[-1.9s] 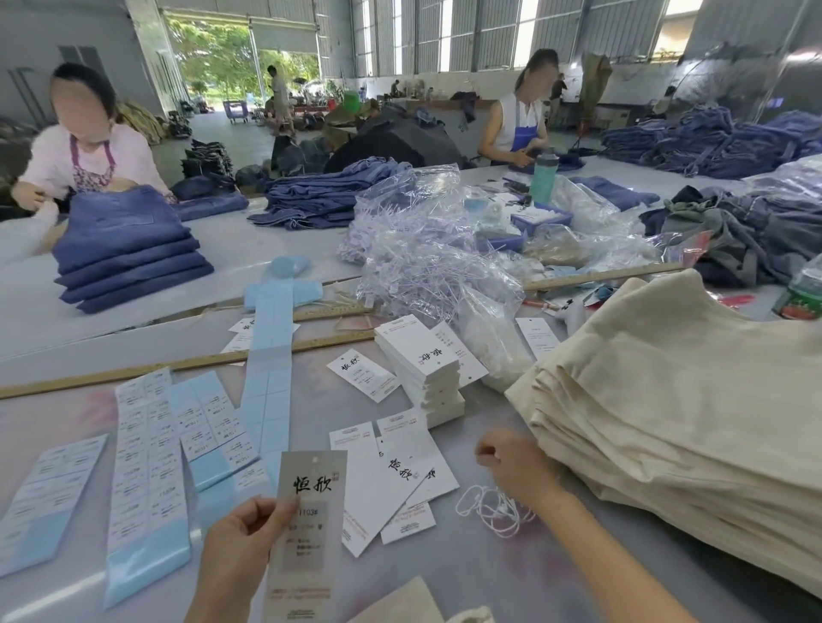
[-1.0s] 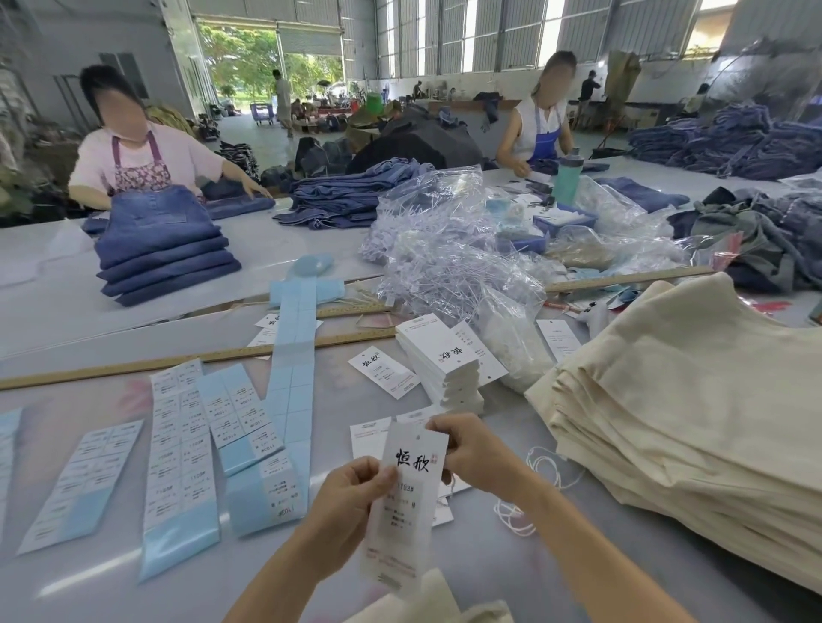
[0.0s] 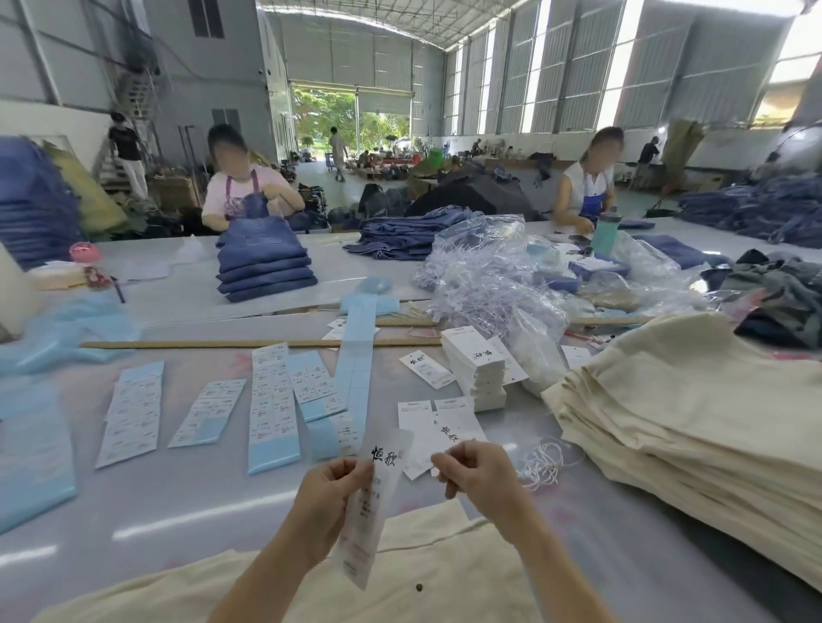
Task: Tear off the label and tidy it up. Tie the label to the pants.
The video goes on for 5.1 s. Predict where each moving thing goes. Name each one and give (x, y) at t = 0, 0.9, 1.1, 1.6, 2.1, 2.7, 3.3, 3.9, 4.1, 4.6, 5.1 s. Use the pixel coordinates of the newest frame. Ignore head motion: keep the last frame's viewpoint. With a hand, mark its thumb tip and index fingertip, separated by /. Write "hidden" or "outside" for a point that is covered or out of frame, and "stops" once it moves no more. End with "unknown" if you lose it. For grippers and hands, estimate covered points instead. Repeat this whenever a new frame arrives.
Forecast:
translucent printed hang tag: (371, 505) (384, 588) (376, 594) (379, 579) (381, 597) outside outside outside outside outside outside
white tag string: (437, 465) hidden hidden (406, 512) (412, 546) (421, 592) outside outside outside outside outside
cream pants: (347, 584) (347, 584) (347, 584) (347, 584) (347, 584) (347, 584) (347, 584) (347, 584) (347, 584) outside outside
left hand: (373, 468)/(380, 478) (406, 554)/(378, 508) (407, 555)/(395, 514) (404, 541)/(398, 519) (410, 557)/(403, 534) (405, 615)/(402, 601) (361, 602)/(364, 612) outside outside outside outside
right hand: (433, 458)/(440, 475) (420, 509)/(414, 515) (411, 521)/(398, 521) (400, 534)/(418, 511) (405, 561)/(420, 535) (411, 608)/(426, 586) outside outside outside outside outside

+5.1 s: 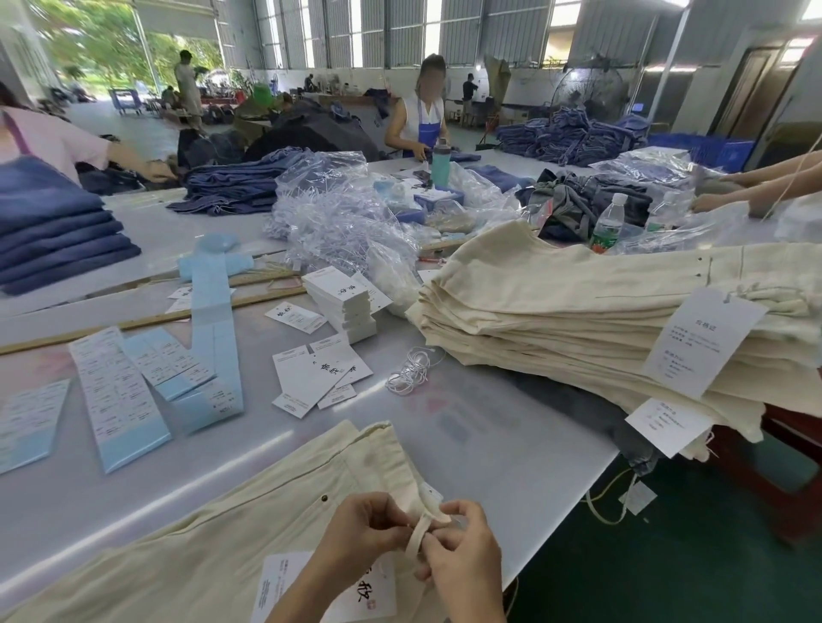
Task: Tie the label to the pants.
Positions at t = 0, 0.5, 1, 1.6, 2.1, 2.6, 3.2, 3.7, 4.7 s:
translucent printed hang tag: (327, 588) (357, 585) (368, 566) (377, 566) (376, 567) (375, 568) (336, 581) (331, 584) (357, 570)
white tag string: (417, 524) (386, 527) (411, 503) (416, 495) (417, 497) (414, 498) (419, 498) (417, 499) (413, 519)
left hand: (408, 541)/(402, 536) (394, 517)/(383, 513) (397, 501)/(404, 494) (414, 498)/(397, 486) (415, 500)/(392, 495) (416, 502)/(393, 496) (414, 500)/(416, 503) (413, 507)/(419, 508) (384, 515)/(368, 505)
right hand: (421, 538)/(436, 516) (386, 516)/(369, 488) (413, 497)/(412, 493) (420, 498)/(420, 494) (420, 499)/(419, 495) (415, 500)/(416, 499) (417, 499)/(419, 497) (417, 502)/(416, 501) (425, 494)/(416, 498)

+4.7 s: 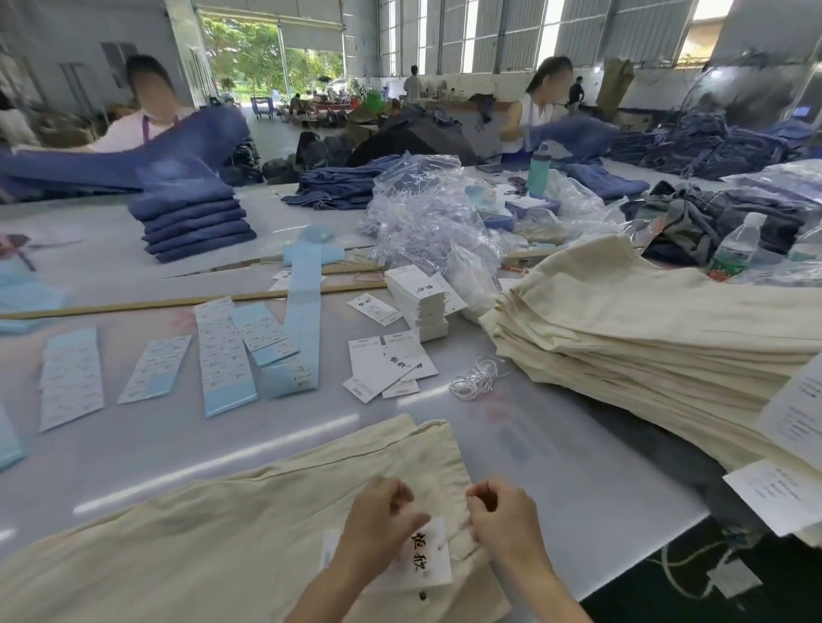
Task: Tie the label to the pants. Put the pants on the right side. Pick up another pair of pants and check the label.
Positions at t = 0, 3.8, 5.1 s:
left hand: (428, 512)/(415, 499) (83, 571)/(71, 547) outside
right hand: (473, 502)/(463, 504) (259, 433)/(238, 428) outside

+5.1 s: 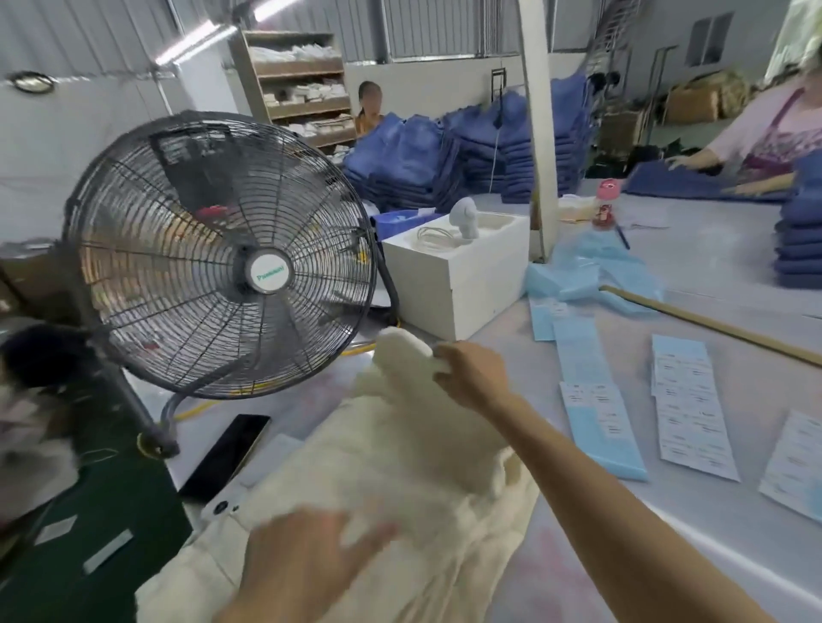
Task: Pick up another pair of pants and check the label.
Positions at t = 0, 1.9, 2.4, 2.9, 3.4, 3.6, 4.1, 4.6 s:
cream pants: (366, 488) hidden outside outside outside outside outside outside
left hand: (401, 531)/(359, 498) outside/(729, 602) unknown

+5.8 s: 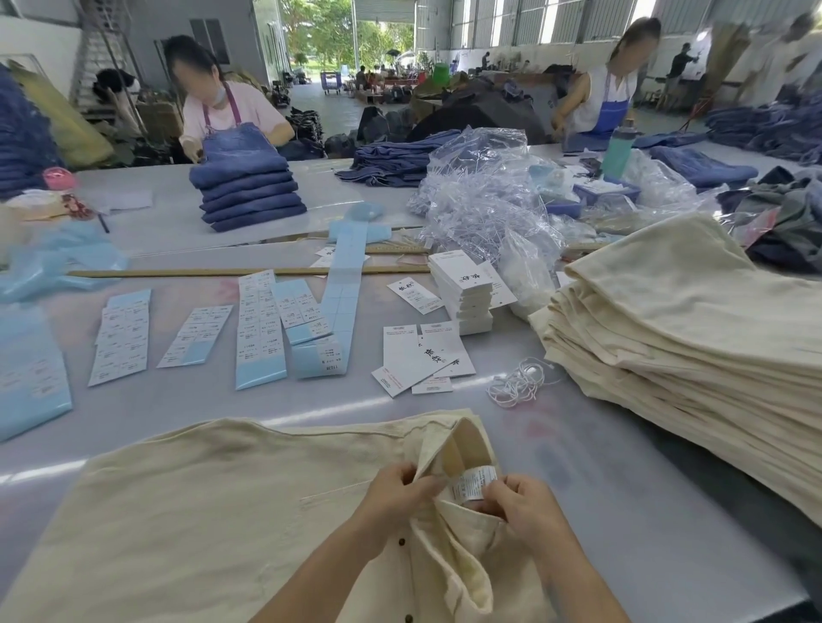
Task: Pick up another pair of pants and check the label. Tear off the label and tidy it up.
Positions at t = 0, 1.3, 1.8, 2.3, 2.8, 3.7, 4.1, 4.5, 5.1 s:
cream pants: (276, 527) (271, 532) (401, 422) stops
blue sheet of sticker labels: (259, 329) (259, 329) (259, 329) (255, 321) (250, 314) (268, 331) stops
small white sticker label: hidden hidden (237, 349) (248, 348) (241, 339) (280, 300) (437, 351) (455, 342) (425, 360)
translucent printed hang tag: (414, 369) (414, 369) (414, 369) (414, 369) (414, 369) (414, 369) (410, 372) (430, 384) (432, 380)
left hand: (452, 483)/(444, 487) (175, 528)/(178, 486) (215, 373)/(214, 383) (261, 355)/(249, 363) (241, 361)/(242, 345) (228, 368)/(211, 354) (386, 378)/(388, 353) (429, 402)/(416, 383) (430, 347)/(425, 351)
right hand: (481, 487)/(479, 504) (278, 469)/(291, 436) (256, 374)/(263, 378) (258, 354)/(256, 347) (237, 350)/(237, 343) (297, 296)/(289, 302) (454, 350)/(442, 355) (463, 338)/(457, 358) (423, 358)/(432, 371)

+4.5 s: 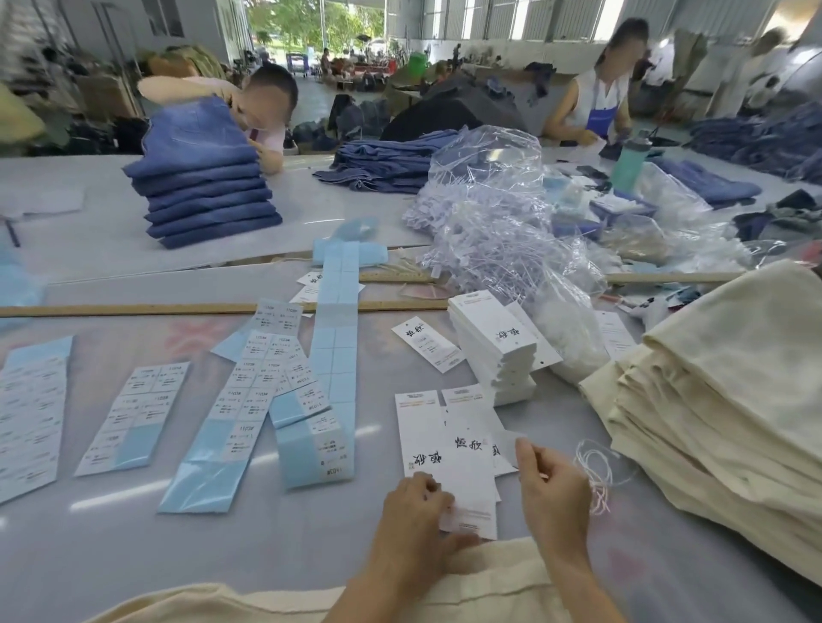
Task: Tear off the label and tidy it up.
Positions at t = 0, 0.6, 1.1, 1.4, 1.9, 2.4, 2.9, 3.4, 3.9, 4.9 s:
small white sticker label: (516, 450) (468, 465) (477, 471) (475, 472) (474, 475) (473, 470) (467, 472) (453, 471) (437, 470) (382, 580)
translucent printed hang tag: (466, 484) (470, 483) (470, 489) (470, 490) (469, 490) (469, 483) (466, 478) (462, 474) (431, 438) (375, 564)
white printed hang tag: hidden hidden hidden hidden hidden hidden (477, 492) (480, 495) (474, 458) (480, 468)
left hand: (476, 527)/(452, 491) (465, 434)/(461, 442) (466, 437)/(464, 443) (465, 437)/(461, 440) (468, 448)/(464, 440) (476, 504)/(463, 444) (457, 482)/(447, 459) (473, 452)/(472, 467) (441, 423)/(427, 443) (402, 493)/(386, 526)
right hand: (522, 438)/(516, 468) (469, 468)/(477, 480) (477, 503)/(485, 498) (474, 485)/(482, 502) (462, 513)/(476, 502) (464, 472)/(489, 437) (481, 473)/(489, 469) (465, 468)/(479, 453) (484, 461)/(486, 432) (556, 493)/(545, 493)

